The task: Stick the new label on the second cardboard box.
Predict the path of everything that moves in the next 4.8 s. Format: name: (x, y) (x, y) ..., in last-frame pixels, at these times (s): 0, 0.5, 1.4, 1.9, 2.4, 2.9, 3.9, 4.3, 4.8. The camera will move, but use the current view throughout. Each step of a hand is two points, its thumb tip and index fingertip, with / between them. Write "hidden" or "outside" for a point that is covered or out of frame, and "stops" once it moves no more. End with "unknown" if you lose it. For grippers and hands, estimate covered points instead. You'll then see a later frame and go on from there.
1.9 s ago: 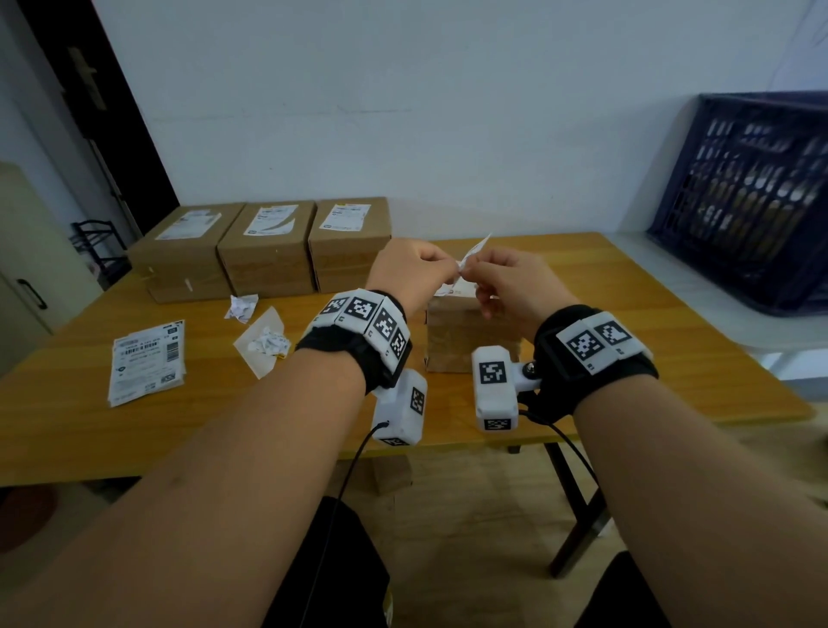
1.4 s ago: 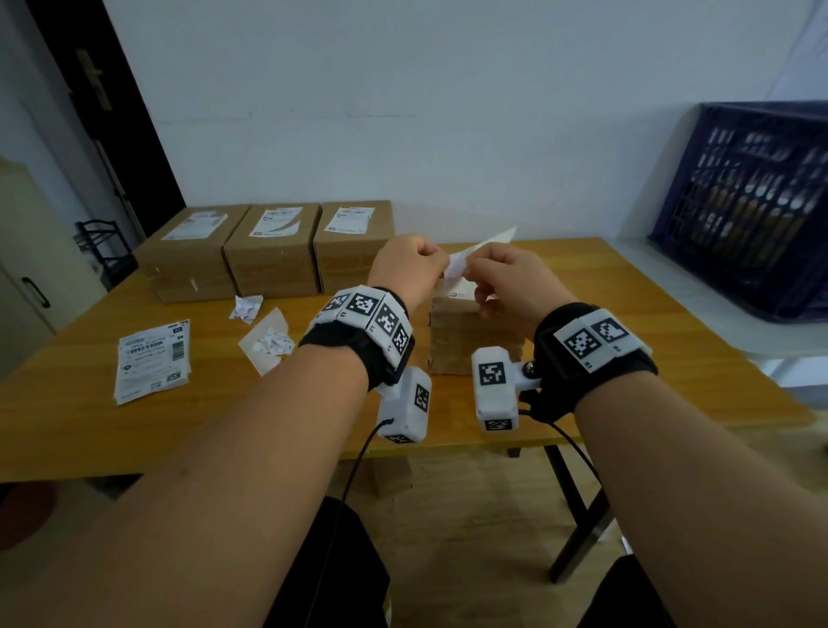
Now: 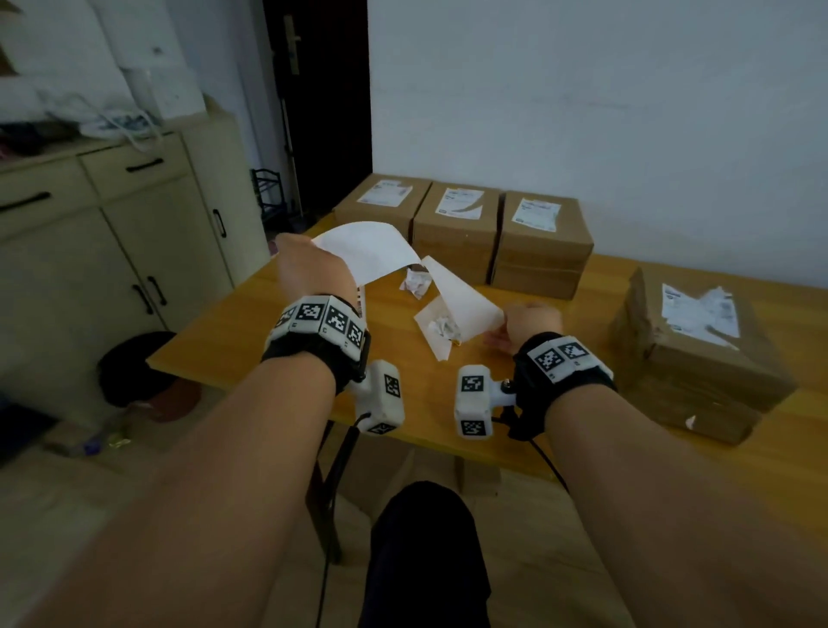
white printed shipping label: (366, 250) (412, 226) (688, 222) outside (817, 254) (758, 270) (715, 288) stops
left hand: (307, 251)/(317, 245) (339, 225)/(345, 225) (663, 202)/(632, 215) (751, 271)/(717, 250) (763, 254)/(748, 266) (715, 275)/(693, 290) (696, 310)/(665, 309) (698, 318)/(672, 314) (699, 324)/(678, 318)
right hand: (491, 299)/(500, 314) (495, 309)/(496, 307) (716, 190)/(687, 239) outside/(824, 262) outside/(819, 259) (782, 299)/(793, 278) (743, 310)/(749, 287) (738, 318)/(748, 288) (739, 323)/(748, 278)

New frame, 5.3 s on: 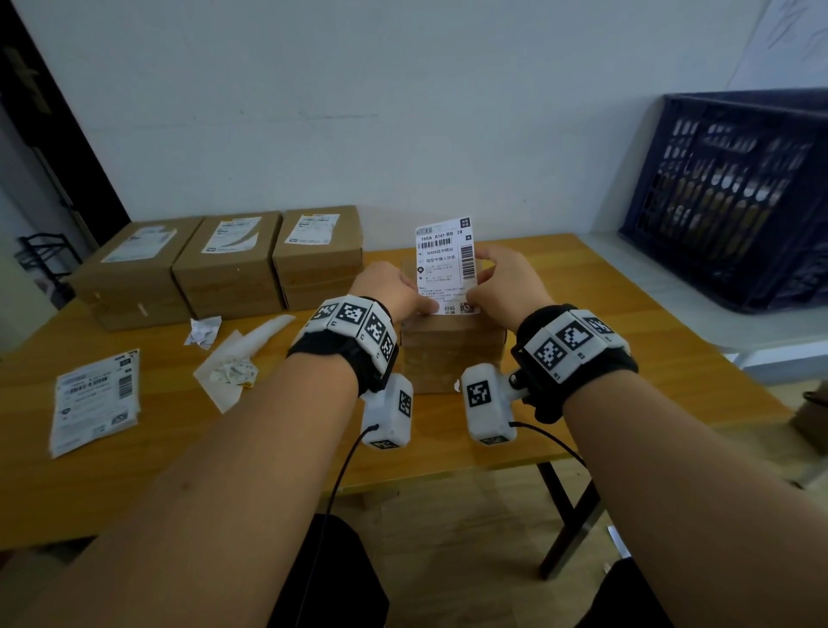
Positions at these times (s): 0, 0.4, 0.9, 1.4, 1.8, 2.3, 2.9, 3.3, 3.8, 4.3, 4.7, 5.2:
white printed shipping label: (446, 267) (447, 270) (446, 283) stops
left hand: (439, 301)/(424, 301) (438, 303)/(423, 301) (442, 306)/(404, 301) (440, 306)/(405, 293) (436, 305)/(444, 277) (424, 299)/(442, 286) (436, 298)/(439, 274) (444, 291)/(438, 263) (429, 270)/(434, 259) (442, 256)/(442, 255) (389, 257)/(388, 262) (252, 324)/(250, 326)
right hand: (469, 290)/(469, 249) (472, 294)/(464, 258) (471, 302)/(468, 257) (477, 299)/(465, 253) (477, 299)/(468, 261) (466, 291)/(451, 283) (469, 279)/(457, 256) (467, 276)/(467, 252) (474, 256)/(452, 265) (449, 254)/(444, 251) (433, 251)/(420, 255) (290, 297)/(281, 299)

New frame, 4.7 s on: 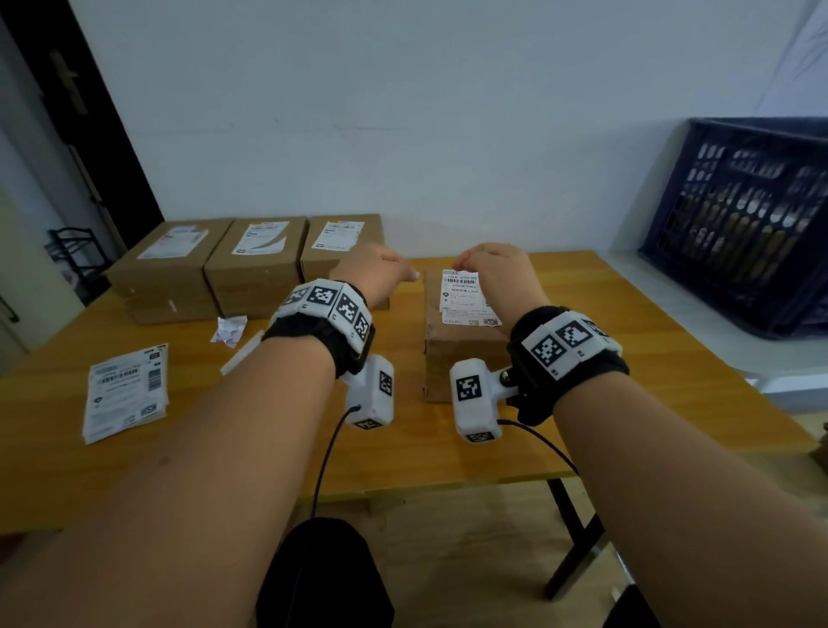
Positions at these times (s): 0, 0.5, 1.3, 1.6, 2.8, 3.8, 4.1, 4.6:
left hand: (417, 267)/(415, 271) (280, 325)/(277, 327) (244, 332)/(250, 336) (241, 331)/(247, 333) (234, 338)/(245, 338) (454, 301)/(463, 291) (459, 308)/(460, 286) (460, 314)/(461, 276)
right hand: (461, 263)/(448, 266) (319, 301)/(311, 302) (253, 325)/(253, 337) (234, 334)/(249, 345) (279, 344)/(290, 339) (477, 291)/(470, 299) (483, 283)/(471, 285) (492, 282)/(486, 262)

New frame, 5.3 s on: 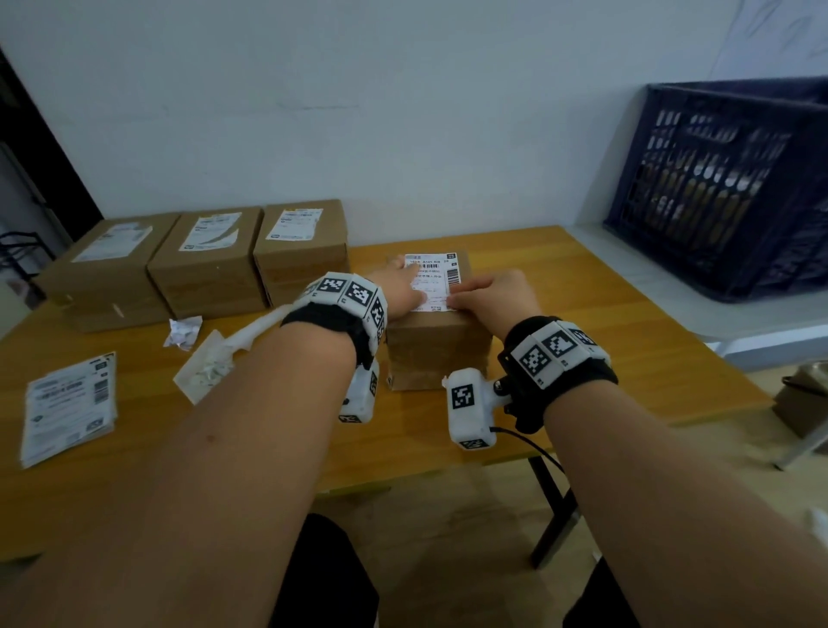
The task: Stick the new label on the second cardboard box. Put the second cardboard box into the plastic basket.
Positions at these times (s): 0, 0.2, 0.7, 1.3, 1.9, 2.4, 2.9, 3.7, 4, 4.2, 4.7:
white printed shipping label: (435, 281) (435, 281) (435, 281) (435, 281) (432, 280) (458, 272) (447, 266) (507, 192) (583, 106) outside outside
brown cardboard box: (436, 322) (436, 322) (436, 322) (436, 322) (435, 320) (457, 286) (446, 285) (506, 208) (586, 115) outside outside
left hand: (422, 291)/(415, 259) (416, 298)/(419, 301) (400, 296)/(418, 277) (410, 291)/(410, 269) (425, 291)/(410, 307) (444, 292)/(412, 248) (403, 226)/(409, 253) (496, 195)/(469, 197) (570, 120)/(534, 122) outside outside
right hand: (448, 297)/(447, 288) (442, 293)/(447, 290) (461, 294)/(450, 284) (431, 295)/(449, 263) (466, 289)/(467, 290) (486, 217)/(505, 239) (461, 249)/(480, 247) (526, 195)/(539, 198) (605, 118)/(610, 123) outside outside

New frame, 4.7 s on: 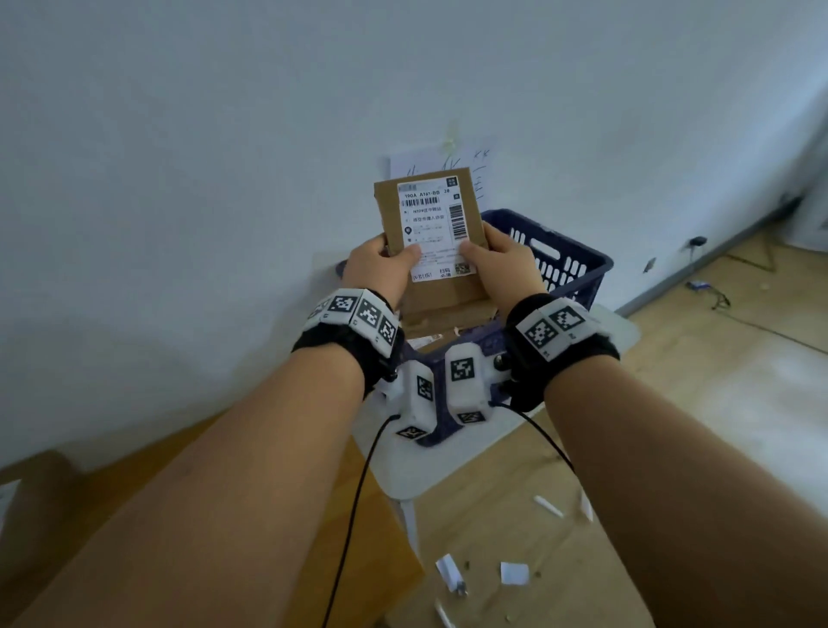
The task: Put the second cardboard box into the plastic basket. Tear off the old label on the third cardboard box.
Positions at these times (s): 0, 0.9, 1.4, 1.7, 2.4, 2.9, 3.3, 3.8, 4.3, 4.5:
white printed shipping label: (435, 229) (450, 266) (455, 276) (449, 298) (440, 306) (440, 306) (440, 306) (440, 306) hidden hidden
brown cardboard box: (435, 251) (455, 280) (460, 288) (455, 308) (451, 318) (451, 318) (451, 318) (451, 318) hidden hidden

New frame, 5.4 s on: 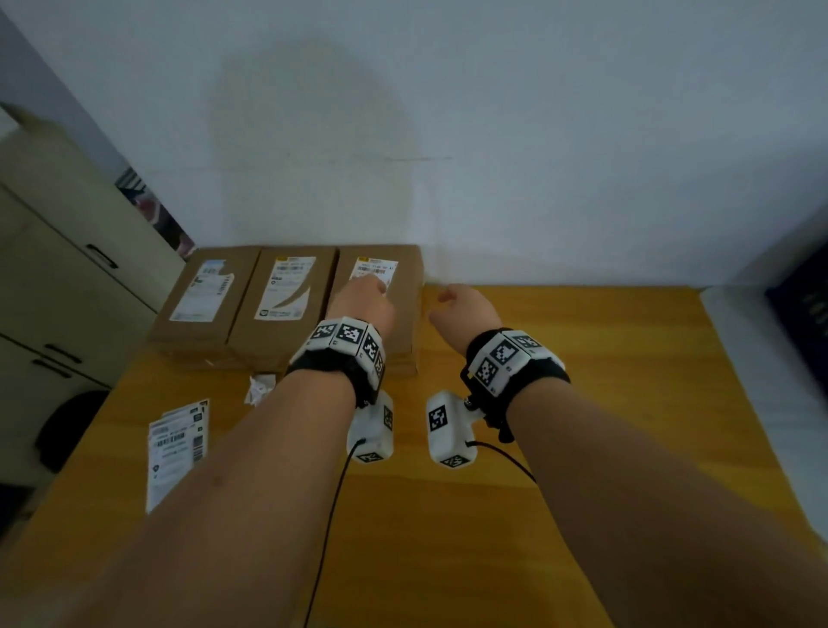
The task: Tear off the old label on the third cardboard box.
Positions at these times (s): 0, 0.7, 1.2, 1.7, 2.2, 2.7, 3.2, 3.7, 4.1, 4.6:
brown cardboard box with yellow-marked label: (386, 300) (386, 300) (376, 317) (415, 347) (441, 376) (449, 425) (445, 418) stops
left hand: (371, 297)/(379, 284) (344, 340)/(344, 315) (328, 368)/(327, 339) (347, 385)/(377, 380) (389, 434)/(396, 405) (389, 435)/(396, 421) (397, 426)/(405, 414) (394, 429)/(407, 413) (393, 431)/(406, 416) (393, 433)/(406, 422)
right hand: (437, 311)/(439, 291) (424, 330)/(430, 312) (393, 348)/(402, 339) (426, 358)/(466, 342) (483, 444)/(501, 404) (448, 450)/(451, 430) (412, 453)/(418, 456) (407, 454)/(415, 452) (395, 452)/(416, 464) (414, 461)/(427, 460)

